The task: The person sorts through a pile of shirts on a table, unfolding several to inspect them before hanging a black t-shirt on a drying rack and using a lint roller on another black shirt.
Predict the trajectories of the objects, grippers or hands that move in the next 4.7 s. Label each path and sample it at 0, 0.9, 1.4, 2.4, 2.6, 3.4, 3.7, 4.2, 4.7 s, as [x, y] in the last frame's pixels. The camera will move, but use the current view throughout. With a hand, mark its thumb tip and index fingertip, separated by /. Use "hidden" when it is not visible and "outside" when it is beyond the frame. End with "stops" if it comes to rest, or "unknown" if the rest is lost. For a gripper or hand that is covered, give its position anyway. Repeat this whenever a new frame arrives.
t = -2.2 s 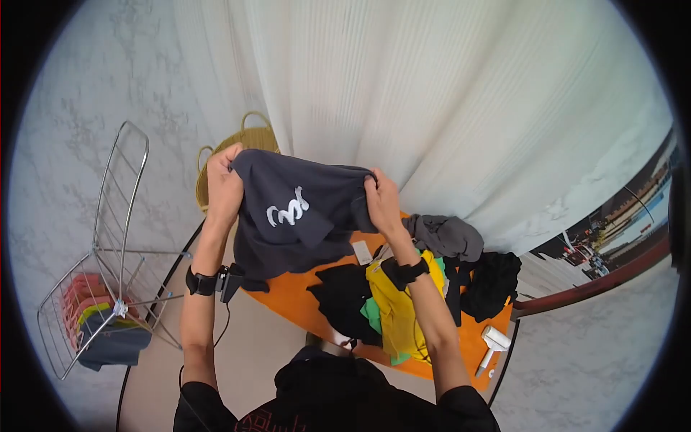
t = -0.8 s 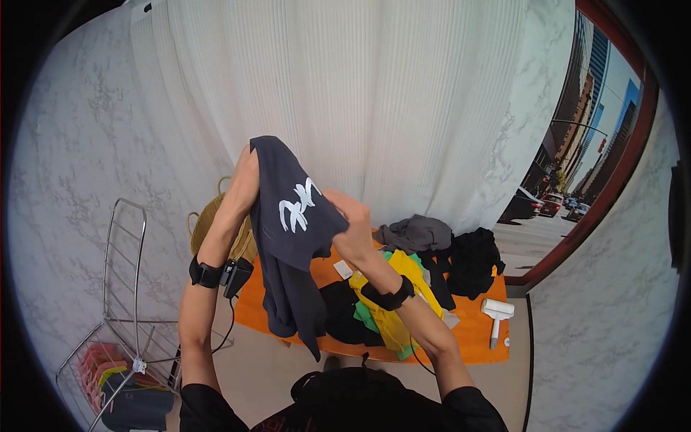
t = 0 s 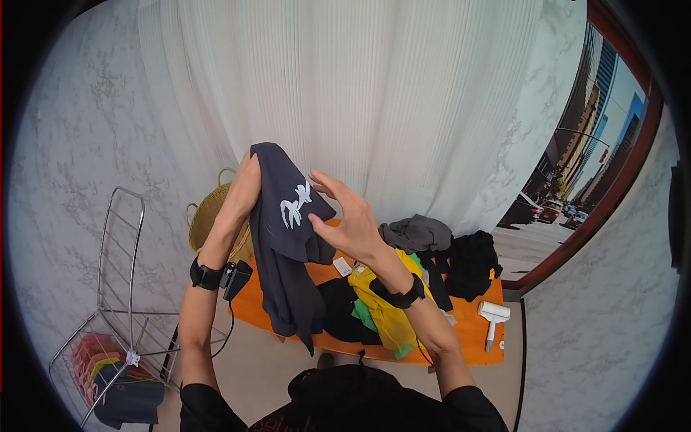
slate shirt with white logo: [286, 238] [295, 229] [322, 239] [299, 225] [313, 207] [336, 208] [341, 225] [392, 169] [403, 271]
green shirt: [363, 314] [363, 314] [363, 314] [363, 314] [363, 314] [363, 314] [363, 314] [363, 314] [381, 292]
beige shirt with pink print: [449, 316] [449, 316] [449, 316] [449, 316] [449, 316] [449, 316] [449, 316] [449, 316] [415, 286]
plain black shirt: [340, 313] [340, 313] [340, 313] [340, 313] [340, 313] [340, 313] [340, 313] [340, 313] [374, 300]
left hand: [260, 150]/[271, 163] [270, 143]/[282, 158] [284, 168]/[285, 176] [262, 112]/[267, 126] [219, 112]/[227, 124] [236, 138]/[229, 121] [306, 151]/[309, 155] outside [370, 249]/[367, 251]
right hand: [311, 219]/[313, 174] [328, 211]/[318, 188] [360, 165]/[342, 163] [326, 237]/[321, 235] [378, 178]/[376, 180] [350, 142]/[365, 138] [335, 185]/[343, 163] [489, 108]/[474, 110] [406, 212]/[409, 210]

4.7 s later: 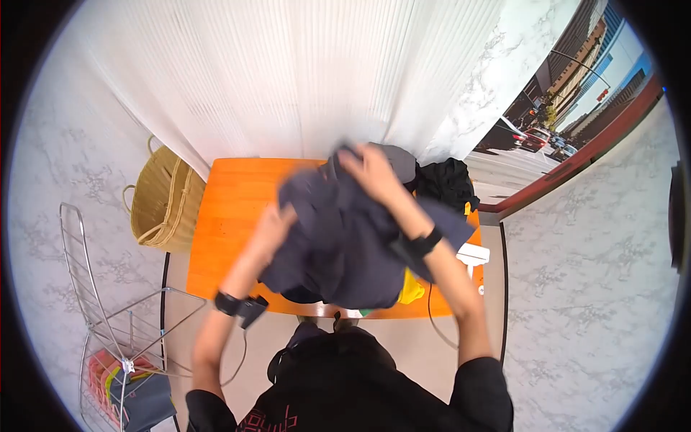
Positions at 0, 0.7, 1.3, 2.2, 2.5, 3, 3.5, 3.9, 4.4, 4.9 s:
slate shirt with white logo: [345, 238] [329, 265] [231, 221] [234, 228] [235, 229] [261, 247] [323, 258] [327, 222] [345, 213] [347, 218]
yellow shirt: [410, 287] [327, 208] [225, 147] [184, 168] [184, 168] [184, 168] [238, 209] [258, 228] [287, 232] [254, 196]
green shirt: [336, 246] [358, 207] [266, 149] [219, 163] [219, 163] [219, 163] [219, 163] [219, 163] [239, 205] [278, 223]
beige shirt with pink print: [370, 241] [311, 194] [204, 146] [195, 161] stops
plain black shirt: [333, 262] [374, 227] [266, 175] [224, 162] stops
left hand: [297, 214]/[297, 214] [305, 251]/[285, 241] [200, 215]/[200, 206] [228, 214]/[208, 199] [223, 214]/[220, 217] [254, 216]/[265, 206] [231, 184]/[228, 184] [339, 268]/[343, 274] [240, 191]/[228, 187] [343, 269]/[347, 267]
right hand: [340, 158]/[347, 151] [337, 255]/[345, 248] [241, 212]/[252, 202] [266, 248]/[281, 233] [257, 239]/[272, 227] [344, 242]/[332, 235] [364, 250]/[356, 244] [359, 262]/[348, 256] [378, 260]/[368, 249] [360, 265]/[350, 259]

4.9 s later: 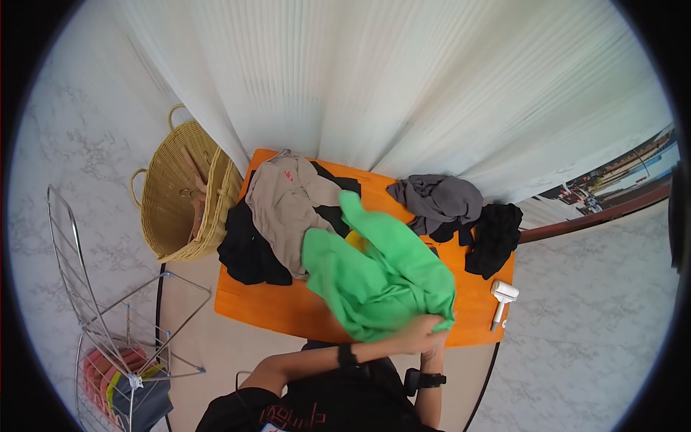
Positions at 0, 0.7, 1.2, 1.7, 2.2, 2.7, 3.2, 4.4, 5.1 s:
yellow shirt: [356, 239] [385, 249] [384, 248] hidden hidden hidden hidden hidden hidden
green shirt: [383, 275] [412, 312] [406, 309] hidden hidden hidden hidden hidden hidden
beige shirt with pink print: [286, 205] [296, 214] [313, 217] [434, 319] hidden hidden hidden hidden hidden
black shirt with small yellow detail: [246, 248] [246, 248] [246, 248] [246, 248] [267, 232] [341, 318] [424, 326] hidden hidden
black shirt with white ALLEY print: hidden hidden hidden hidden hidden [254, 251] [254, 251] [378, 292] hidden
left hand: [449, 330]/[446, 324] [289, 199]/[276, 199] [314, 221]/[318, 223] [442, 348]/[429, 343] [277, 218]/[262, 209] [433, 372]/[432, 364] [416, 328]/[412, 323] [436, 349]/[436, 339] [304, 212]/[288, 200]
right hand: [447, 316]/[434, 307] [461, 331]/[458, 316] [454, 322]/[449, 305] unknown

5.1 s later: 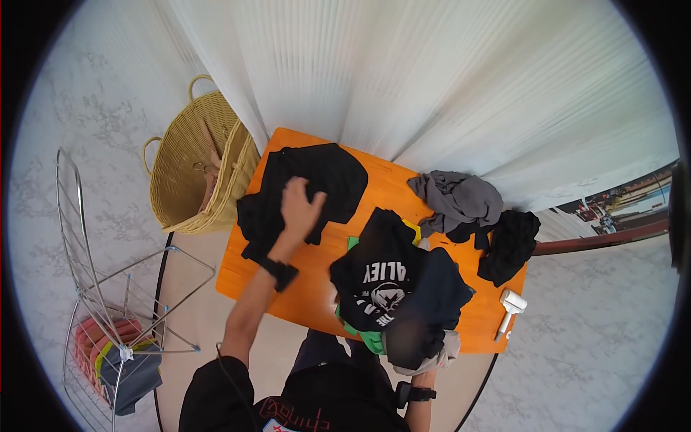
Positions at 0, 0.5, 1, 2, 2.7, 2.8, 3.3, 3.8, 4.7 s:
slate shirt with white logo: hidden hidden hidden [346, 199] [358, 190] stops
yellow shirt: hidden hidden hidden [294, 220] [313, 219] stops
green shirt: hidden hidden [347, 327] [288, 240] [302, 236] stops
beige shirt with pink print: hidden hidden [439, 307] [328, 164] [335, 158] [334, 159] [342, 160] stops
black shirt with white ALLEY print: hidden hidden [328, 269] [255, 202] [265, 211] [262, 213] [273, 217] stops
plain black shirt: [308, 194] [337, 205] [393, 235] [278, 151] [280, 148] [279, 150] [279, 160] stops
gray EXPLORER shirt: [458, 200] [458, 200] [458, 200] [458, 200] [458, 200] [454, 201] [426, 256] [412, 261] [407, 264]
left hand: [322, 195]/[306, 181] [351, 234]/[351, 226] [383, 303]/[367, 248] [302, 191]/[274, 173] [312, 197]/[282, 182] [310, 202]/[280, 185] [405, 291]/[391, 267] [231, 228]/[203, 215] [212, 210]/[207, 195]

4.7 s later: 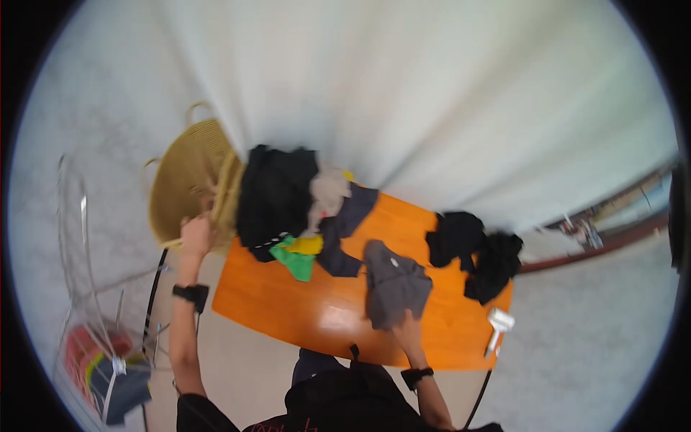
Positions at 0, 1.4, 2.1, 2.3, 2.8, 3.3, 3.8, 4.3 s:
gray EXPLORER shirt: [394, 286] [390, 289] [382, 297] [370, 275] [366, 349] [279, 198] [328, 161] [328, 161]
black t-shirt: [456, 238] [456, 238] [443, 274] [414, 306] [378, 273] [237, 111] [285, 191] [289, 195]
left hand: [212, 233]/[207, 218] [319, 280]/[326, 278] [386, 310]/[380, 296] [389, 316]/[395, 290] [374, 301]/[363, 274] [225, 142]/[225, 130] [267, 210]/[260, 208] [263, 228]/[231, 209]
right hand: [392, 323]/[405, 310] [469, 263]/[457, 268] [462, 274]/[451, 279] [436, 309]/[422, 311] [369, 333]/[382, 300] [341, 135]/[355, 108] [393, 361]/[400, 359] [393, 403]/[391, 407]

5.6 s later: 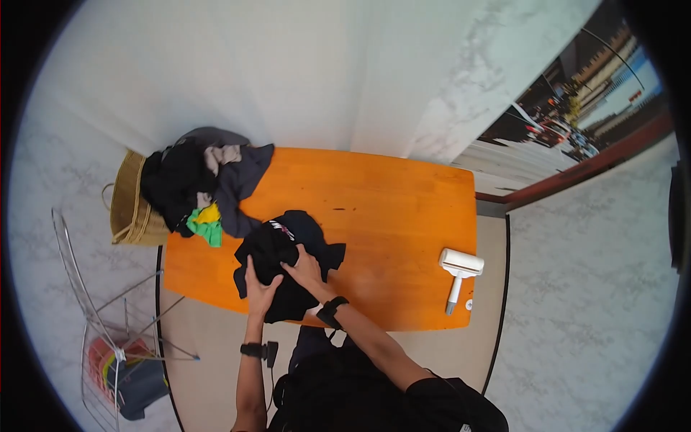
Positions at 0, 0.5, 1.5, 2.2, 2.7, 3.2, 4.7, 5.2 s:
black MIGHTY STRONG shirt: [285, 262] [276, 265] [489, 303] [401, 201] [345, 238] [338, 186] [406, 135] [349, 237]
navy and orange shirt: [306, 232] [229, 277] [261, 263] [154, 269] [187, 260] [103, 379] stops
left hand: [279, 276]/[249, 256] [216, 267]/[220, 263] [293, 283]/[277, 254] [160, 277]/[152, 276] [200, 258]/[182, 268] [290, 252]/[281, 185] [229, 89]/[221, 97] [276, 179]/[276, 165]
right hand: [282, 263]/[295, 244] [315, 244]/[318, 259] outside [457, 180]/[421, 152] [362, 237]/[341, 228] unknown

